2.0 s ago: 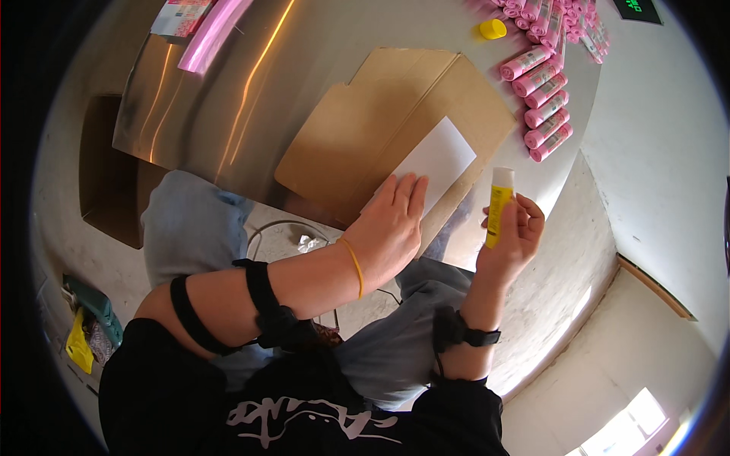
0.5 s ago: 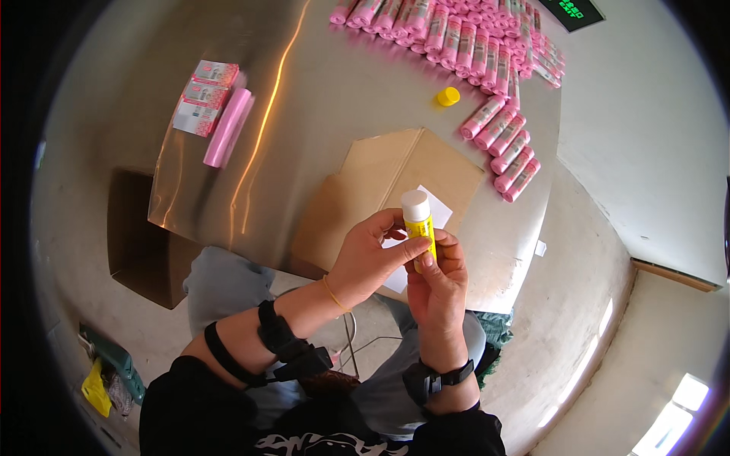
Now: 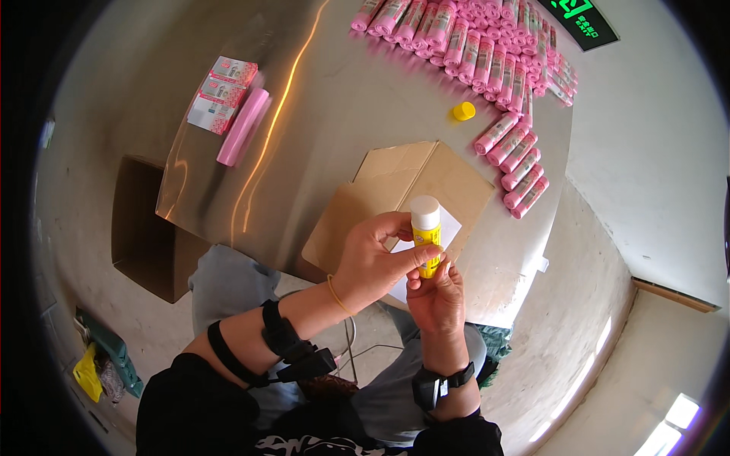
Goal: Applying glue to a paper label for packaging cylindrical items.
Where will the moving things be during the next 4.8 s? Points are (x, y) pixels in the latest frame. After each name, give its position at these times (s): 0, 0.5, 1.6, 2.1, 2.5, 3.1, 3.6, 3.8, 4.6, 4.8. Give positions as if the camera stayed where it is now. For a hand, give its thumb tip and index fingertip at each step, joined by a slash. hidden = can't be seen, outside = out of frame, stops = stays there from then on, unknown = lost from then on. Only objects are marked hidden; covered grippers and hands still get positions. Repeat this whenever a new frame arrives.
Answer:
yellow glue stick: (427, 236) (433, 241) (486, 254) (489, 247) (468, 242) (467, 225) (453, 228) (476, 226) (445, 229) (456, 228)
left hand: (431, 253)/(428, 236) (431, 259)/(428, 236) (410, 290)/(419, 268) (411, 289)/(416, 269) (413, 289)/(417, 267) (411, 294)/(413, 269) stops
right hand: (450, 265)/(432, 256) (455, 267)/(430, 249) (482, 250)/(497, 245) (485, 241)/(499, 233) (461, 237)/(476, 228) (456, 219)/(473, 215) (436, 222)/(455, 216) (465, 220)/(483, 218) (430, 226)/(450, 218) (438, 222)/(457, 214)

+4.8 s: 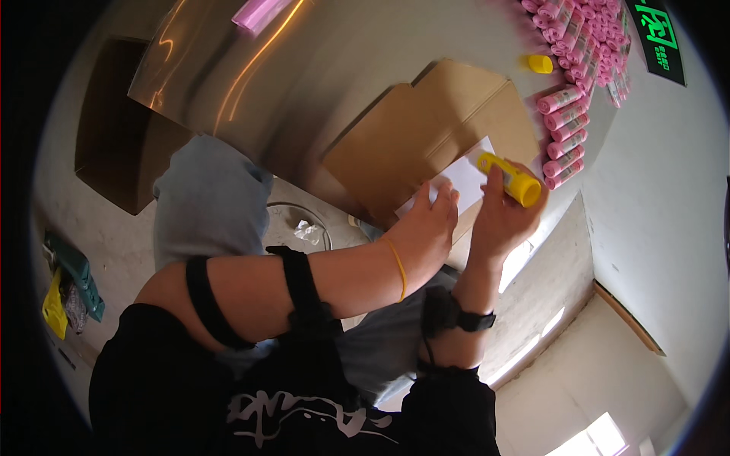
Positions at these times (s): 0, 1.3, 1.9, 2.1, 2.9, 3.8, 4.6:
yellow glue stick: (508, 178) (498, 189) (511, 214) (517, 213) (505, 214) (524, 192) (520, 189)
right hand: (491, 164)/(512, 164) (482, 178)/(505, 176) (504, 205)/(525, 205) (511, 207)/(532, 207) (494, 206)/(515, 203) (517, 182)/(531, 190) (511, 177)/(526, 183)

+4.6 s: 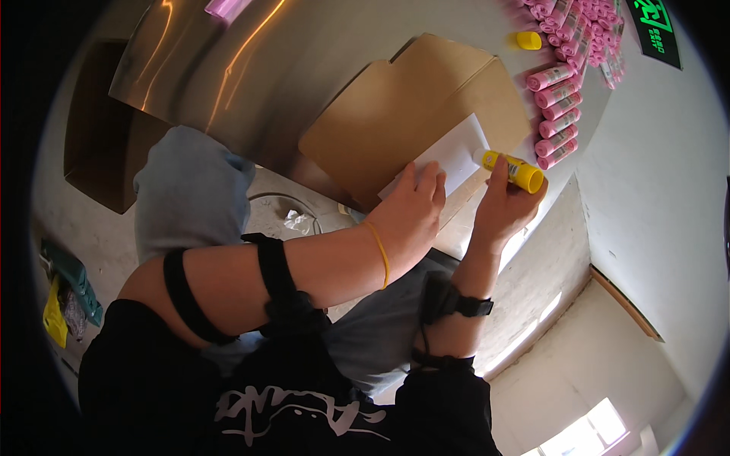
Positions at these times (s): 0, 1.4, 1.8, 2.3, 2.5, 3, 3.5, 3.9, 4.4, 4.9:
yellow glue stick: (510, 170) (495, 177) (509, 176) (524, 166) (494, 168) (492, 167) (502, 164) (513, 136) (491, 141) (488, 170)
right hand: (500, 157)/(516, 164) (485, 160)/(506, 165) (501, 163)/(518, 168) (513, 153)/(528, 161) (486, 152)/(503, 158) (489, 153)/(506, 160) (494, 153)/(512, 158) (503, 126)/(523, 135) (478, 131)/(500, 135) (480, 162)/(503, 159)

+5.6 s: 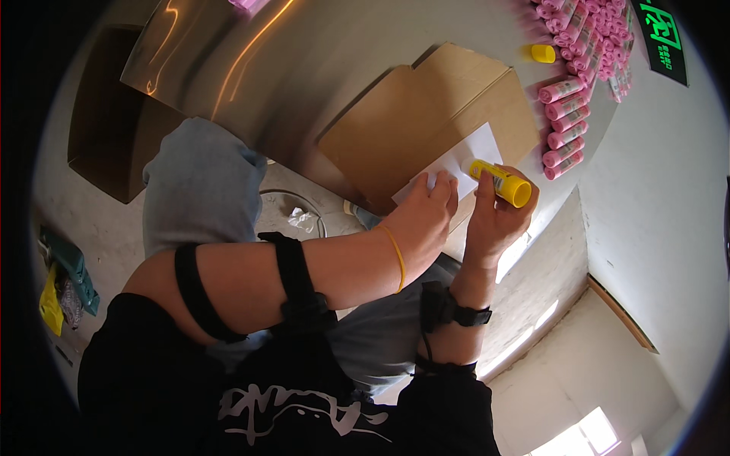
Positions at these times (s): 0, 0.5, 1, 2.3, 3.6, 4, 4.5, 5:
yellow glue stick: (498, 182) (502, 189) (527, 210) (477, 206) (510, 200) (498, 184) (497, 191) (499, 195)
left hand: (430, 233)/(433, 203) (422, 233)/(424, 206) (415, 234)/(418, 207) (421, 237)/(426, 210) stops
right hand: (484, 170)/(507, 169) (489, 177)/(511, 176) (544, 223)/(535, 207) (463, 213)/(485, 209) (503, 200)/(530, 198) (484, 180)/(509, 175) (487, 188)/(510, 182) (489, 193)/(511, 186)

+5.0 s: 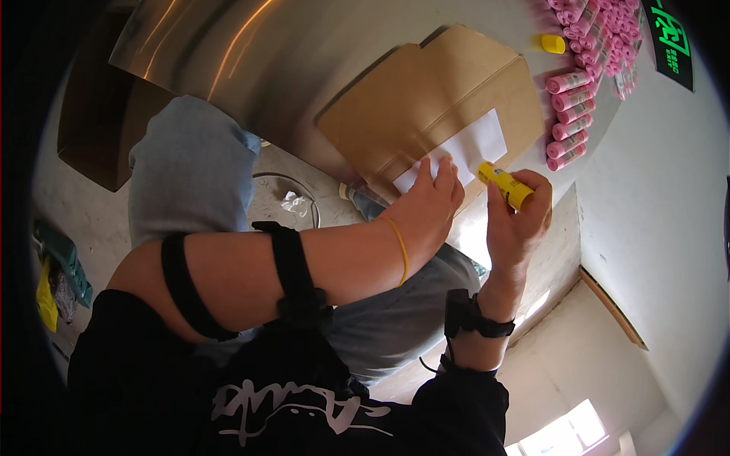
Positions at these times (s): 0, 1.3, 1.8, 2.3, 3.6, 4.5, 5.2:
yellow glue stick: (503, 185) (502, 168) (535, 175) (534, 164) (513, 163) (539, 142) (534, 149)
right hand: (493, 183)/(516, 176) (493, 167)/(518, 160) (527, 176)/(551, 171) (529, 165)/(550, 164) (502, 161)/(528, 159) (532, 139)/(556, 140) (526, 144)/(552, 144)

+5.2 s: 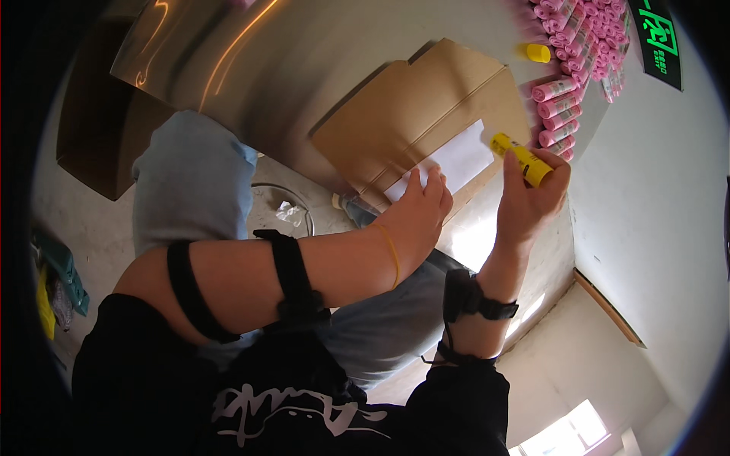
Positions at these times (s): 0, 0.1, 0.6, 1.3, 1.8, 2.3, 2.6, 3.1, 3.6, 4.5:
yellow glue stick: (519, 157) (490, 164) (510, 130) (525, 141) (530, 154) (514, 154) (477, 159) (513, 188) (474, 188) (545, 224)
left hand: (421, 226)/(425, 198) (419, 227)/(425, 200) (419, 224)/(423, 198) (419, 226)/(423, 203) (418, 225)/(422, 199) (419, 223)/(424, 197) (421, 226)/(427, 198) (415, 228)/(418, 202) (407, 230)/(412, 205) (417, 206)/(426, 202)
right hand: (511, 152)/(536, 152) (482, 163)/(507, 157) (499, 127)/(526, 124) (517, 134)/(541, 135) (523, 148)/(546, 149) (505, 151)/(530, 148) (470, 159)/(495, 154) (513, 191)/(526, 190) (463, 199)/(483, 191) (532, 212)/(543, 211)

